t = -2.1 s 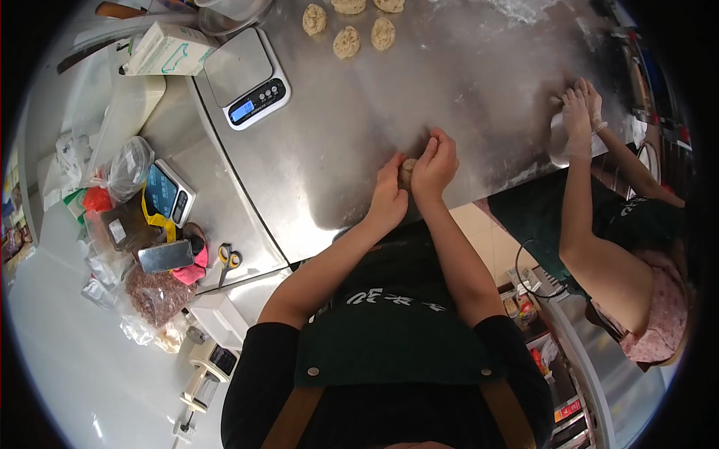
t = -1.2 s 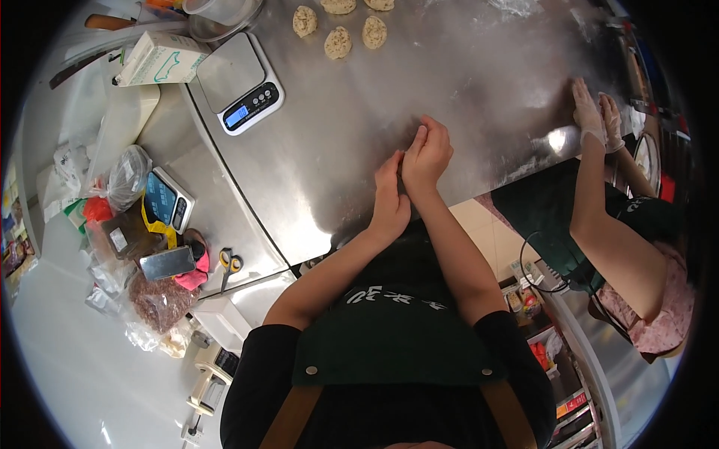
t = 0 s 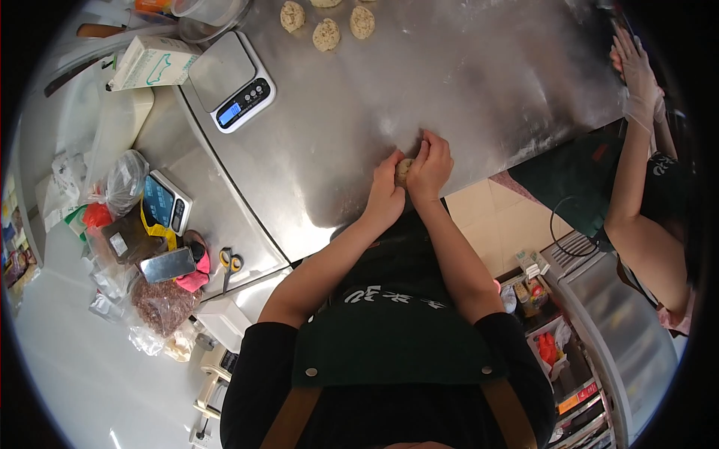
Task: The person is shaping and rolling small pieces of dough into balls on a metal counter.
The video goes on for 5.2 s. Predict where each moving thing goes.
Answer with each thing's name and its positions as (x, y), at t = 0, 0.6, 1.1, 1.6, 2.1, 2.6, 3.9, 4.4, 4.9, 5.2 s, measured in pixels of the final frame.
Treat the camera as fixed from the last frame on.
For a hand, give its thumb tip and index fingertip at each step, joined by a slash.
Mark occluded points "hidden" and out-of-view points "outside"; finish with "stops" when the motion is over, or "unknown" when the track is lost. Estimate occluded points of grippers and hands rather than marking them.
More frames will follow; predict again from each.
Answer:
seeded dough ball: (406, 171) (406, 157) (411, 166) (415, 176) (413, 152) (411, 155) (419, 181) (429, 162) (423, 134) (425, 155)
left hand: (393, 191)/(396, 151) (399, 197)/(395, 153) (398, 196)/(396, 154) (401, 203)/(402, 162) (398, 176)/(404, 131) (399, 177)/(401, 137) (415, 210)/(408, 168) (431, 177)/(423, 145) (373, 135)/(418, 101) (391, 155)/(440, 128)
right hand: (425, 141)/(426, 132) (426, 126)/(429, 116) (433, 139)/(435, 129) (441, 152)/(442, 142) (436, 118)/(439, 106) (436, 123)/(438, 114) (439, 152)/(442, 141) (456, 169)/(453, 134) (421, 127)/(401, 99) (414, 184)/(382, 110)

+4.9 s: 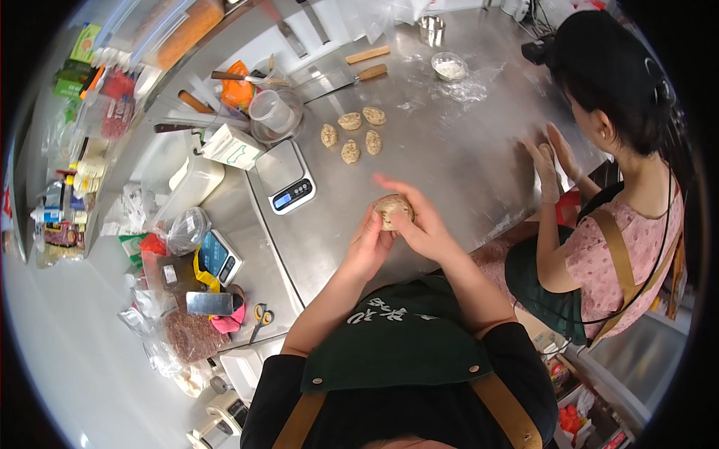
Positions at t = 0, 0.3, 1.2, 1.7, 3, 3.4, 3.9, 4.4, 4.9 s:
seeded dough ball: (393, 211) (389, 219) (374, 230) (373, 229) (371, 238) (370, 239) (375, 253) (356, 226) (352, 218)
left hand: (364, 212)/(394, 194) (370, 219)/(406, 208) (353, 242)/(375, 207) (349, 240)/(373, 206) (335, 233)/(387, 231) (332, 227)/(385, 226) (355, 242)/(388, 248) (368, 236)/(347, 218) (346, 223)/(342, 203)
right hand: (389, 206)/(379, 192) (379, 230)/(364, 196) (372, 223)/(354, 209) (366, 224)/(350, 205) (361, 233)/(340, 224) (365, 240)/(349, 208) (378, 227)/(364, 228) (364, 236)/(361, 215) (365, 235)/(371, 204)

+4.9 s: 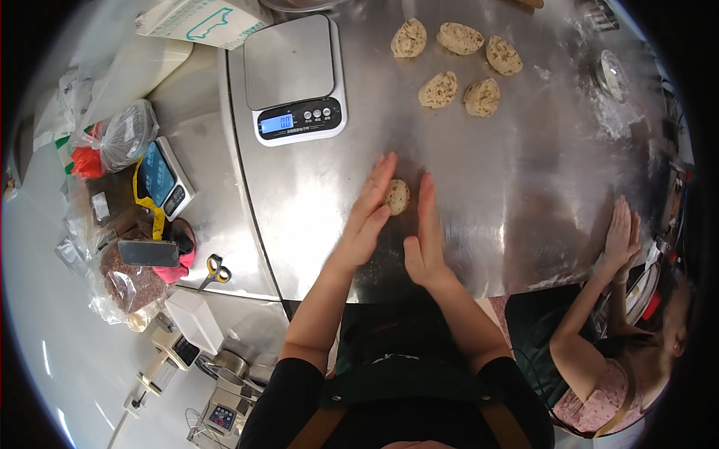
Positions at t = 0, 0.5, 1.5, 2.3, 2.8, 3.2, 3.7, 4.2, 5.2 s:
seeded dough ball: (395, 196) (410, 203) (411, 217) (402, 206) (406, 210) (408, 218) (414, 225) (413, 227) (403, 216)
left hand: (385, 209)/(384, 157) (402, 213)/(421, 177) (390, 237)/(397, 193) (374, 212)/(390, 168) (396, 248)/(396, 201) (399, 239)/(399, 196) (404, 240)/(405, 195) (396, 251)/(398, 208) (391, 236)/(393, 192)
right hand: (406, 237)/(431, 182) (405, 229)/(432, 178) (420, 233)/(433, 183) (409, 222)/(439, 175) (421, 218)/(433, 161) (431, 230)/(441, 170) (422, 241)/(435, 191) (421, 242)/(438, 189) (416, 219)/(430, 166)

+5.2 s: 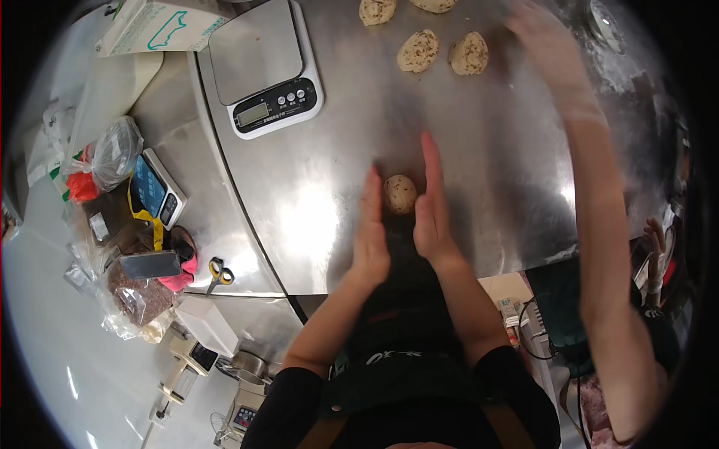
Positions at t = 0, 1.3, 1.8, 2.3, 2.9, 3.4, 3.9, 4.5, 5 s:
seeded dough ball: (400, 194) (406, 203) (410, 206) (416, 209) (414, 210) (403, 194) (412, 194) (409, 198) (406, 199)
left hand: (389, 217)/(387, 169) (396, 217)/(398, 166) (402, 230)/(404, 183) (408, 233)/(405, 186) (412, 222)/(403, 176) (368, 202)/(378, 155) (405, 224)/(407, 168) (406, 213)/(399, 164) (410, 215)/(399, 165)
right hand: (413, 196)/(423, 135) (425, 213)/(435, 160) (418, 205)/(433, 145) (416, 225)/(433, 170) (420, 235)/(440, 172) (426, 221)/(452, 160) (421, 196)/(433, 138) (417, 206)/(431, 147) (422, 229)/(438, 166)

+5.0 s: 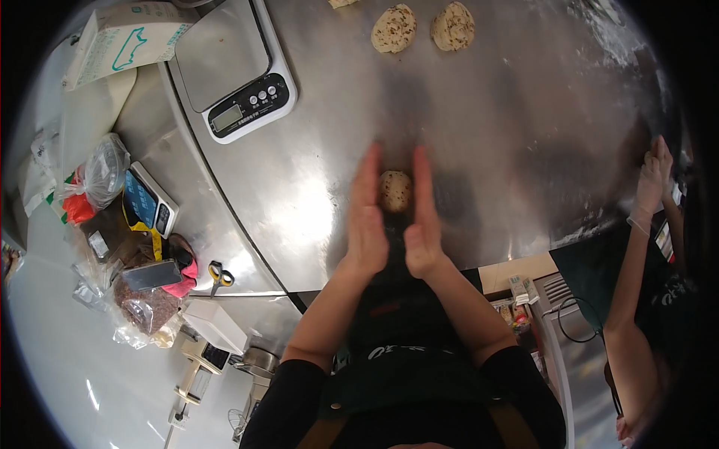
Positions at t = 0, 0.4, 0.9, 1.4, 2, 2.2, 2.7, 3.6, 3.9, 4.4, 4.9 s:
seeded dough ball: (394, 191) (402, 192) (405, 194) (409, 194) (406, 199) (398, 192) (393, 180) (521, 149) stops
seeded dough piece: (453, 27) (453, 27) (453, 27) (453, 27) (453, 27) (453, 27) (453, 27) (465, 34) (462, 84) (448, 168) (440, 151)
right hand: (410, 223)/(425, 154) (410, 204)/(419, 138) (416, 214)/(431, 147) (423, 199)/(429, 137) (414, 204)/(419, 147) (454, 167)/(456, 125) (489, 200)/(496, 179) (483, 206)/(484, 193) (491, 201)/(490, 188) (437, 219)/(451, 185) (438, 203)/(441, 158)

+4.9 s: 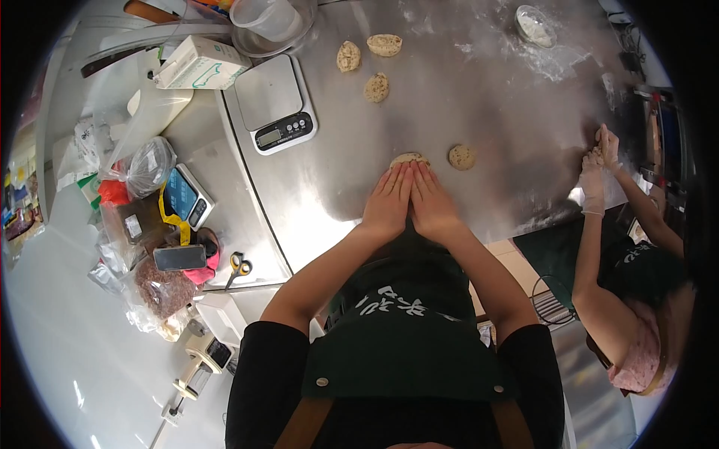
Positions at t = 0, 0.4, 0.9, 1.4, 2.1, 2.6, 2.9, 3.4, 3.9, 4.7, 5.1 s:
seeded dough piece: (409, 164) (408, 157) (410, 166) (414, 166) (402, 191) (398, 190) (394, 192) (395, 195) (397, 184) (403, 188) (409, 193)
left hand: (402, 199)/(408, 166) (403, 195)/(405, 163) (399, 205)/(402, 170) (410, 161)/(403, 149) (399, 183)/(406, 172) (391, 187)/(394, 172) (396, 194)/(399, 181) (394, 208)/(395, 187) (396, 197)/(397, 179) (389, 193)/(399, 176) (411, 185)/(415, 170)
right hand: (412, 204)/(412, 171) (411, 190)/(414, 156) (411, 204)/(411, 173) (422, 165)/(429, 154) (412, 147)/(413, 155) (416, 149)/(415, 146) (411, 146)/(411, 142) (409, 149)/(410, 143) (404, 171)/(410, 155) (422, 156)/(427, 145) (418, 206)/(415, 204)

